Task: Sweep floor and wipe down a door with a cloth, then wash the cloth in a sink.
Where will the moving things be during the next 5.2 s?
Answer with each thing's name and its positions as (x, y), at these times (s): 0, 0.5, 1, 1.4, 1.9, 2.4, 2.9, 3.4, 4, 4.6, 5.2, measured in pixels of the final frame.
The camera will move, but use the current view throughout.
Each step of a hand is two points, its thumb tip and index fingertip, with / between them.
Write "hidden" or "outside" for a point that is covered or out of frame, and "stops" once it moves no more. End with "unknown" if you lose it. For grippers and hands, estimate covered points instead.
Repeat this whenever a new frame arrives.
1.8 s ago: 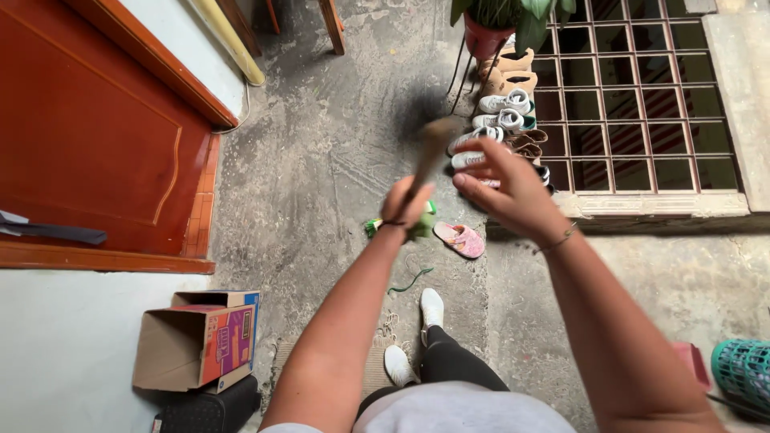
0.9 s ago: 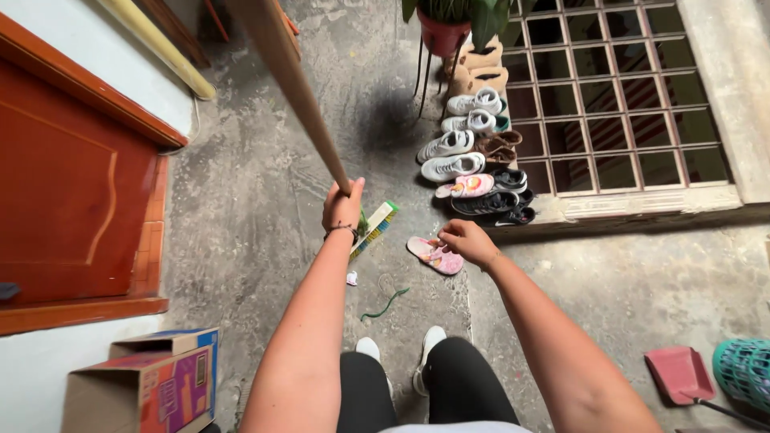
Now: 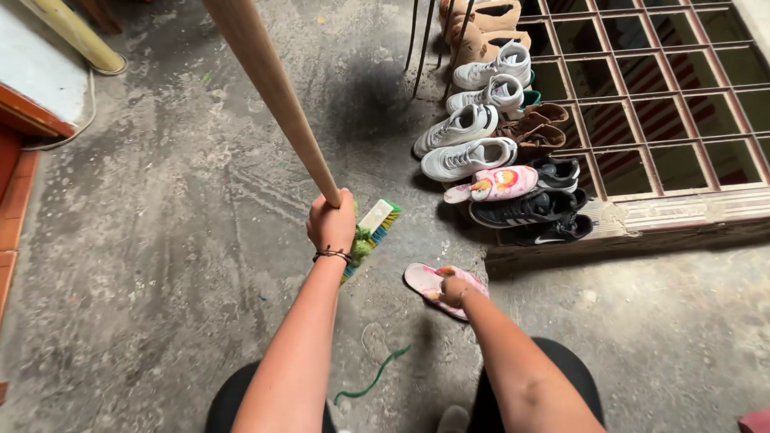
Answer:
broom with wooden handle: (331, 195) (345, 196) (347, 187) (352, 189) (415, 128) hidden hidden hidden hidden hidden hidden
pink flip-flop: (445, 290) (454, 296) (502, 170) (507, 170) stops
green cloth: (361, 244) (370, 237) (370, 232) (374, 233) (417, 201) (543, 238) (305, 385) hidden outside hidden outside
left hand: (346, 191)/(346, 201) (360, 187)/(360, 199) (362, 179)/(360, 191) (367, 181)/(365, 193) (428, 137)/(413, 141) (620, 116)/(573, 107) (350, 312)/(328, 272) unknown
right hand: (429, 296)/(444, 295) (441, 302)/(442, 287) (479, 193)/(487, 179) (492, 192)/(490, 170) (484, 109)/outside unknown

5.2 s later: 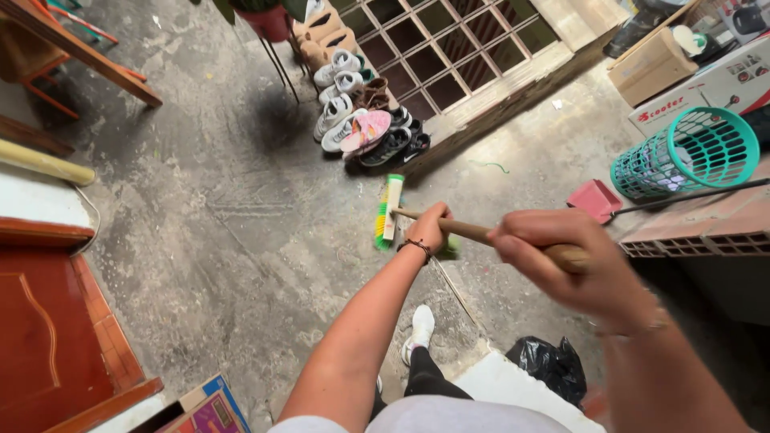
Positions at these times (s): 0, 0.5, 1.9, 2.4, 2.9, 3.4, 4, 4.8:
broom with wooden handle: (448, 225) (469, 219) (252, 307) (196, 337) (105, 362) (174, 318) (222, 266) (430, 226)
green cloth: (448, 247) (452, 259) (238, 345) (281, 325) (176, 343) (248, 309) (270, 273) (440, 249)
left hand: (447, 223)/(449, 219) (467, 220)/(468, 217) (273, 299)/(266, 290) (280, 292)/(281, 293) (154, 343)/(142, 334) (245, 275)/(251, 282) (250, 237)/(254, 233) (450, 219)/(446, 221)
right hand: (503, 242)/(517, 266) (499, 235)/(520, 251) (254, 303)/(261, 312) outside (113, 362)/(120, 360) (9, 358)/(58, 358) (197, 304)/(206, 308) (437, 266)/(464, 258)

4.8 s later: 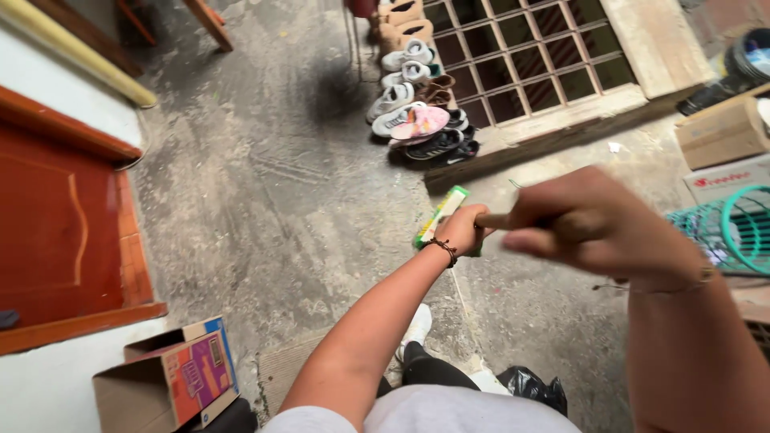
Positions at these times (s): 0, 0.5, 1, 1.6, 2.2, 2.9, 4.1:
broom with wooden handle: (481, 220) (512, 235) (526, 231) (359, 189) (197, 151) outside outside
green cloth: (474, 249) (489, 268) (436, 245) (369, 216) (221, 178) (38, 37) outside
left hand: (492, 223)/(488, 224) (508, 239)/(508, 244) (524, 240)/(516, 242) (381, 195)/(366, 176) (212, 165)/(214, 155) (13, 21)/(22, 22) outside
right hand: (506, 248)/(532, 248) (564, 239)/(567, 257) (605, 228)/(620, 256) (419, 101)/(441, 139) (154, 41)/(184, 63) outside outside

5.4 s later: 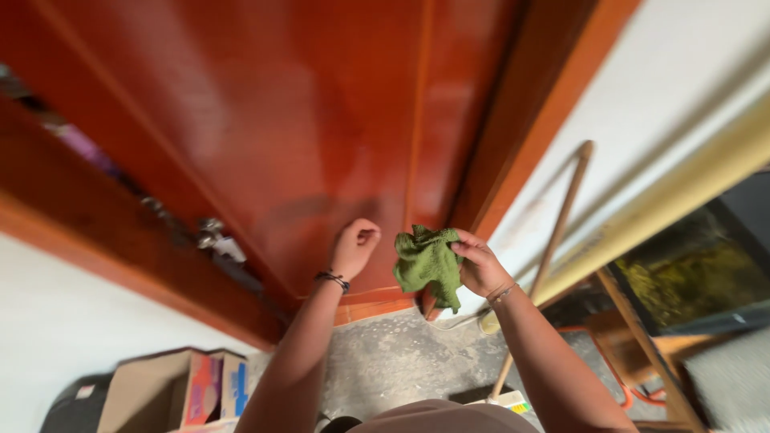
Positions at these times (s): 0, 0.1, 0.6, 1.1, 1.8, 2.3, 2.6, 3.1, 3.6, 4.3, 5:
green cloth: (428, 265) (415, 265) (323, 270) (282, 240) outside outside outside (220, 145) (128, 124) (166, 190) (289, 151)
red-brown wooden door: (301, 132) (301, 132) (301, 132) (305, 123) (323, 101) (300, 100) (294, 96) (317, 97) (322, 103) (316, 112) (304, 125)
left hand: (379, 233)/(378, 231) (344, 235)/(341, 233) (231, 252)/(220, 228) (227, 254)/(227, 233) (214, 263)/(227, 239) (216, 264)/(226, 240) (218, 263)/(228, 240) (217, 263)/(226, 238) (219, 268)/(223, 244) (216, 267)/(220, 241) (215, 262)/(221, 239)
right hand: (454, 243)/(441, 237) (435, 248)/(422, 239) (333, 260)/(323, 252) (299, 236)/(292, 221) (134, 42)/(152, 2) outside outside (220, 165)/(210, 157) (146, 152)/(130, 137) (181, 185)/(163, 175) (269, 179)/(266, 165)

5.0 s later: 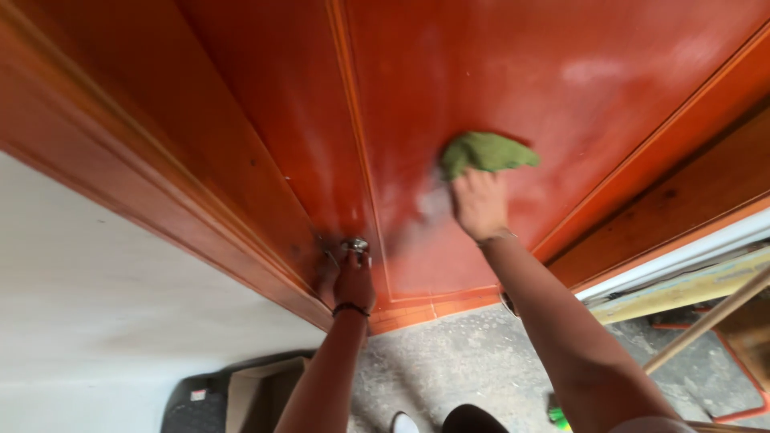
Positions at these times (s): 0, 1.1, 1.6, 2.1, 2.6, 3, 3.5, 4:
green cloth: (485, 155) (539, 188) (431, 245) (395, 226) (387, 213) (417, 255) (512, 215) (531, 204)
red-brown wooden door: (469, 120) (465, 173) (465, 237) (466, 241) (460, 244) (460, 244) (453, 239) (456, 230)
left hand: (363, 275)/(366, 249) (367, 249)/(360, 248) (371, 250)/(364, 249) (369, 254)/(363, 253) (369, 253)/(363, 254) (370, 250)/(364, 251) (371, 249)/(365, 251) (365, 252)/(362, 256)
right hand: (455, 187)/(454, 172) (510, 195)/(518, 184) (431, 243)/(413, 236) (393, 235)/(380, 219) (379, 229)/(365, 203) (413, 255)/(407, 245) (475, 214)/(511, 201) (506, 212)/(526, 193)

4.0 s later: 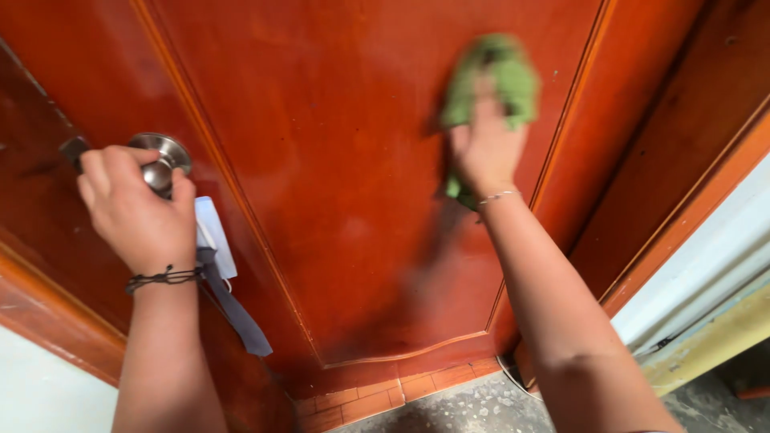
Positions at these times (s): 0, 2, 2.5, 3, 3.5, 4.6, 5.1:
green cloth: (490, 94) (309, 335) (289, 331) (329, 375) (355, 419) (150, 308) (125, 255)
red-brown wooden door: (367, 156) (347, 258) (355, 258) (340, 253) (318, 245) (307, 251) (307, 251)
left hand: (177, 181)/(153, 173) (199, 242)/(180, 243) (164, 327)/(147, 329) unknown
right hand: (449, 117)/(477, 79) (315, 357)/(304, 345) (297, 352)/(276, 343) (336, 395)/(335, 391) (346, 390)/(345, 389) (119, 369)/(150, 303) (124, 303)/(129, 250)

